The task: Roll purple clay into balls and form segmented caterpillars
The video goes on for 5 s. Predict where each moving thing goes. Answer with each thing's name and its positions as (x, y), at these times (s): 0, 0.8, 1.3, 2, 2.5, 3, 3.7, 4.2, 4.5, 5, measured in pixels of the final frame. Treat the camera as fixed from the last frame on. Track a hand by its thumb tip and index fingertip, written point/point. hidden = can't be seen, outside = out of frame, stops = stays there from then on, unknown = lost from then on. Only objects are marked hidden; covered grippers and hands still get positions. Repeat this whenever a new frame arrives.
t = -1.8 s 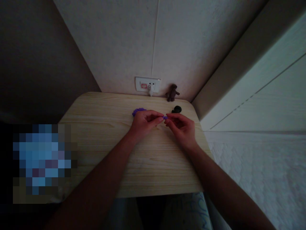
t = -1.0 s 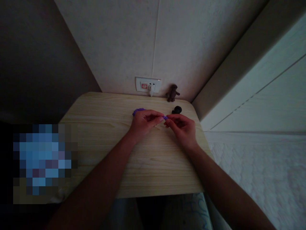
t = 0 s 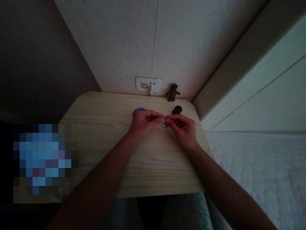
small segmented purple clay piece: (165, 118) (166, 117) (166, 117) (166, 118) (165, 118) (165, 118) (165, 118) (163, 118) (163, 118) (153, 127)
left hand: (168, 119)/(164, 117) (169, 120)/(166, 116) (167, 120)/(166, 116) (167, 118)/(165, 119) (165, 118)/(164, 119) (166, 119)/(164, 118) (166, 120)/(164, 118) (161, 113)/(164, 113) (149, 106)/(153, 107) (141, 111)/(138, 105)
right hand: (165, 120)/(166, 119) (166, 119)/(166, 118) (165, 120)/(166, 119) (166, 119)/(166, 120) (165, 120)/(166, 119) (164, 122)/(164, 119) (164, 122)/(164, 120) (165, 120)/(165, 118) (164, 119)/(165, 118) (154, 127)/(155, 128)

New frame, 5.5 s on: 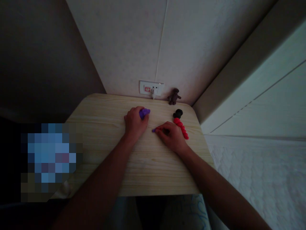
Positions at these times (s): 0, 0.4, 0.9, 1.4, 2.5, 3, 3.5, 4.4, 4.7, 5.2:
large purple clay lump: (144, 113) (156, 116) (158, 119) (160, 122) (158, 121) (158, 122) (156, 121) (154, 126) (140, 115) (142, 117)
left hand: (146, 115)/(145, 109) (159, 117)/(159, 112) (161, 122)/(163, 118) (162, 126)/(166, 120) (163, 122)/(164, 120) (163, 125)/(166, 120) (161, 122)/(164, 118) (163, 123)/(164, 125) (147, 112)/(149, 111) (148, 114)/(149, 108)
right hand: (156, 130)/(155, 131) (163, 123)/(162, 117) (164, 123)/(164, 120) (165, 123)/(167, 124) (166, 120)/(167, 121) (166, 123)/(167, 123) (168, 120)/(169, 120) (164, 123)/(165, 123) (169, 120)/(168, 120) (163, 122)/(164, 122)

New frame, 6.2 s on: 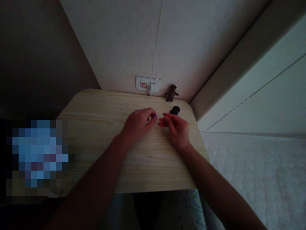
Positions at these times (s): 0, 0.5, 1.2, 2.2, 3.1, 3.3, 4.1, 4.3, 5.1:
small segmented purple clay piece: (155, 116) (150, 105) (155, 110) (155, 111) (155, 111) (155, 111) (155, 111) (155, 111) (155, 114)
left hand: (155, 118)/(155, 117) (149, 106)/(150, 105) (155, 112)/(157, 111) (156, 113)/(157, 112) (156, 113)/(157, 111) (156, 113)/(157, 111) (156, 113)/(157, 111) (156, 113)/(157, 111) (157, 115)/(158, 113)
right hand: (164, 116)/(162, 115) (162, 118)/(162, 121) (160, 118)/(162, 123) (159, 119)/(160, 122) (161, 118)/(160, 122) (158, 120)/(160, 125) (153, 127)/(160, 126) (156, 124)/(158, 122) (160, 118)/(160, 122)

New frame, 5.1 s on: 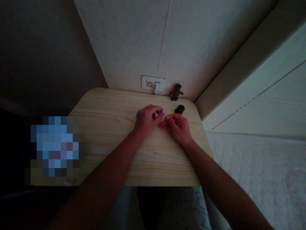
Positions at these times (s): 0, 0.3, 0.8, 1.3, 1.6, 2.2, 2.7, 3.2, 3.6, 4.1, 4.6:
tiny purple clay ball: hidden (163, 123) (163, 121) (163, 120) hidden hidden hidden hidden (165, 119) (166, 117) (167, 115)
right hand: (165, 116)/(165, 120) (160, 123)/(166, 122) (161, 120)/(165, 123) (161, 123)/(164, 121) (161, 121)/(162, 122) (162, 122)/(164, 120) (160, 123)/(166, 123) (165, 117)/(163, 115) (162, 119)/(164, 119) (167, 115)/(165, 114) (168, 116)/(171, 115)

